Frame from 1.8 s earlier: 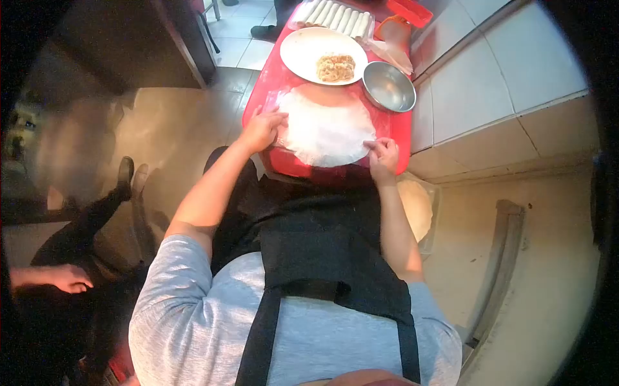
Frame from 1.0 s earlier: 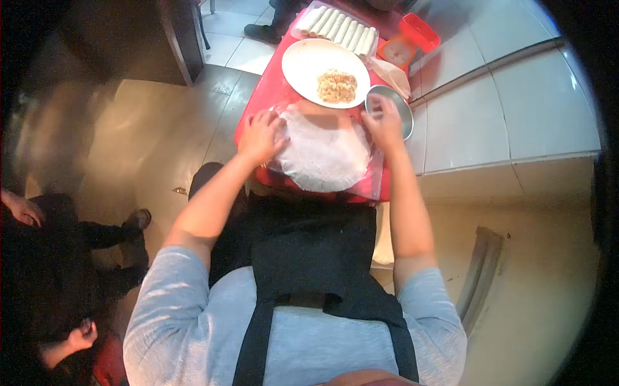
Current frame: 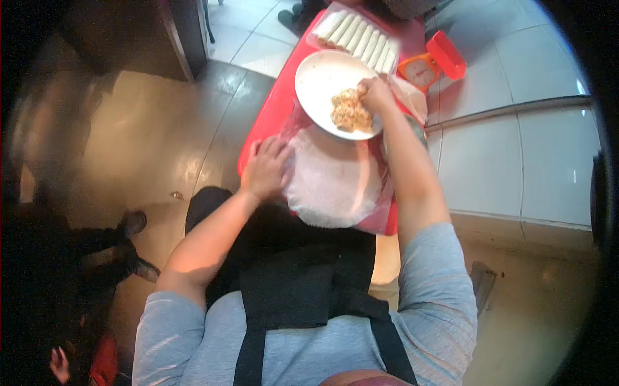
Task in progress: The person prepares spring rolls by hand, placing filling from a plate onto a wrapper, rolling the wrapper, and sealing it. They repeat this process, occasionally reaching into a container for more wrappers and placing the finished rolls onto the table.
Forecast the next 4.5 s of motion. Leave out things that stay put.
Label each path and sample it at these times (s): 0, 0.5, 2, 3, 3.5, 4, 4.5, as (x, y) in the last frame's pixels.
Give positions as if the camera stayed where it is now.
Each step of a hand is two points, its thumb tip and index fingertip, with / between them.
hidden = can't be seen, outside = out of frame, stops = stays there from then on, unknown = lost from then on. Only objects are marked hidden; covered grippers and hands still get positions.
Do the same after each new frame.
portion of minced filling: (360, 94) (351, 183) (339, 201) (353, 206) (347, 202) (355, 211) (341, 203)
left hand: (289, 169)/(292, 150) (283, 169)/(285, 162) (331, 208)/(339, 189) (345, 204)/(352, 197) (363, 212)/(366, 202) (351, 218)/(369, 201) (318, 211)/(337, 185)
right hand: (363, 92)/(361, 81) (339, 189)/(355, 172) (344, 214)/(351, 193) (355, 213)/(361, 199) (364, 216)/(369, 204) (389, 200)/(391, 184) (349, 58)/(335, 38)

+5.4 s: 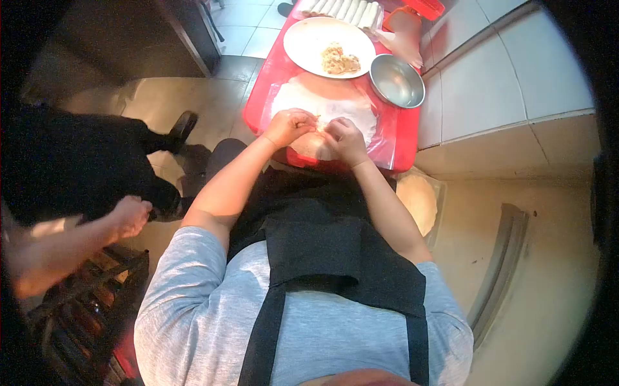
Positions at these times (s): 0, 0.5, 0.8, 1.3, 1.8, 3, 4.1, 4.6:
portion of minced filling: (320, 127) (306, 124) (302, 121) (297, 121) (294, 120) (330, 133) (339, 132) (344, 133)
left hand: (313, 131)/(314, 126) (298, 125)/(299, 118) (292, 124)/(295, 116) (286, 120)/(291, 110) (281, 115)/(283, 113) (326, 141)/(333, 120) (312, 135)/(320, 118) (337, 139)/(338, 133)
right hand: (325, 136)/(328, 132) (302, 130)/(306, 119) (300, 127)/(303, 118) (296, 126)/(300, 117) (293, 121)/(298, 109) (330, 144)/(339, 124) (369, 146)/(373, 131) (349, 138)/(350, 132)

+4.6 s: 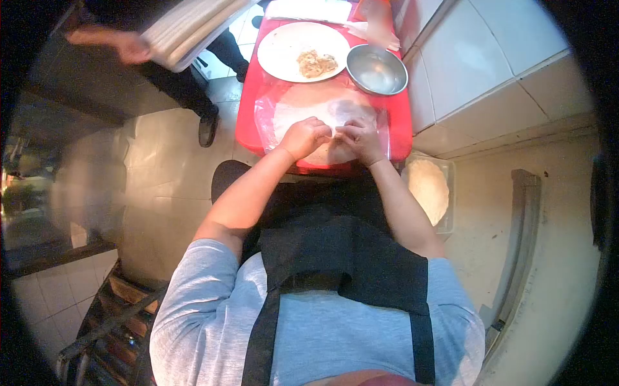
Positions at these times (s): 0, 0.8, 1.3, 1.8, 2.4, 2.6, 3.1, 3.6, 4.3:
left hand: (328, 141)/(327, 135) (298, 139)/(303, 124) (292, 162)/(301, 136) (295, 161)/(304, 142) (304, 122)/(298, 115) (304, 111)/(299, 101) (307, 122)/(312, 115) (290, 110)/(308, 104) (312, 110)/(324, 101)
right hand: (340, 137)/(339, 131) (360, 145)/(360, 129) (356, 162)/(354, 149) (354, 159)/(346, 148) (346, 119)/(348, 117) (351, 112)/(355, 107) (328, 139)/(326, 125) (301, 145)/(302, 131) (313, 144)/(308, 127)

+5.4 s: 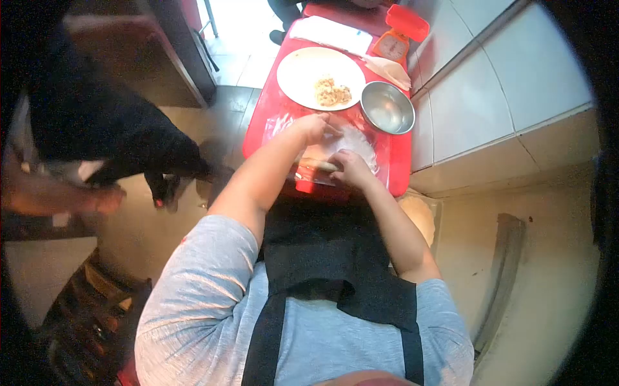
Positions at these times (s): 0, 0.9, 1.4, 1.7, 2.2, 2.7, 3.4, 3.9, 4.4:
round white spring roll wrapper: (334, 148) (345, 148) (318, 155) (335, 154) (331, 158) (324, 162) (313, 160) (323, 156) (325, 149)
left hand: (328, 134)/(343, 121) (340, 134)/(337, 125) (332, 138)/(343, 130) (329, 178)/(329, 164) (319, 174)/(319, 167) (298, 172)/(298, 163) (283, 167)/(283, 163) (313, 168)/(319, 159) (314, 157)/(317, 154)
right hand: (331, 178)/(331, 162) (307, 168)/(306, 155) (313, 160)/(313, 153) (340, 178)/(343, 166) (339, 181)/(343, 170) (345, 183)/(344, 170) (338, 171)/(332, 164) (332, 172)/(327, 162) (332, 162)/(328, 151)

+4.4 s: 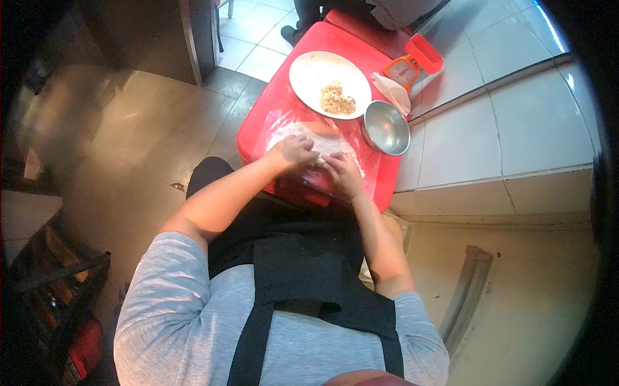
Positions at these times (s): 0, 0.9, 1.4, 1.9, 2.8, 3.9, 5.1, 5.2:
round white spring roll wrapper: (322, 154) (323, 144) (320, 164) (316, 164) (307, 158) (313, 161) stops
left hand: (309, 160)/(312, 157) (318, 142)/(316, 140) (301, 169)/(313, 152) (309, 196)/(323, 170) stops
right hand: (325, 168)/(324, 157) (330, 150)/(327, 141) (333, 180)/(331, 165) (366, 117)/(380, 107) (322, 133)/(316, 140) (332, 123)/(326, 126) (336, 169)/(336, 159) (343, 171)/(342, 161)

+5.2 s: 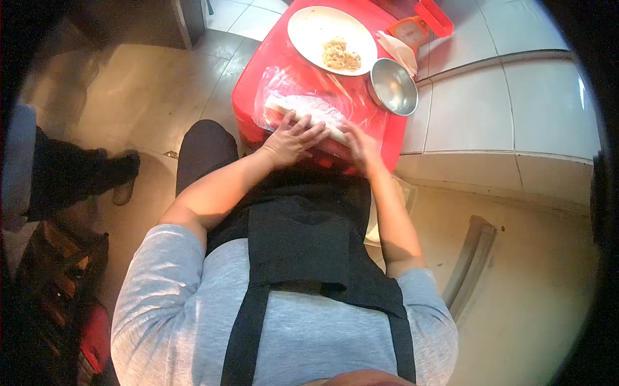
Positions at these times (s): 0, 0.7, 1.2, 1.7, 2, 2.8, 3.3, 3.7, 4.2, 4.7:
round white spring roll wrapper: (317, 118) (314, 115) (314, 109) (316, 105) (318, 98) (363, 137) (372, 121) (357, 183) (351, 188) (346, 188)
left hand: (308, 154)/(327, 132) (300, 112)/(301, 110) (298, 106)/(303, 97) (303, 101)/(305, 94) (306, 83)/(304, 77) (401, 112)/(386, 107) (413, 112)/(401, 112) (383, 173)/(384, 153) (381, 172)/(386, 152) (383, 172)/(382, 159)
right hand: (349, 130)/(347, 120) (326, 129)/(325, 121) (327, 120)/(324, 111) (328, 114)/(323, 106) (336, 105)/(337, 96) (343, 160)/(323, 134) (351, 139)/(383, 94) (399, 179)/(393, 169) (393, 169)/(389, 159) (381, 178)/(381, 170)

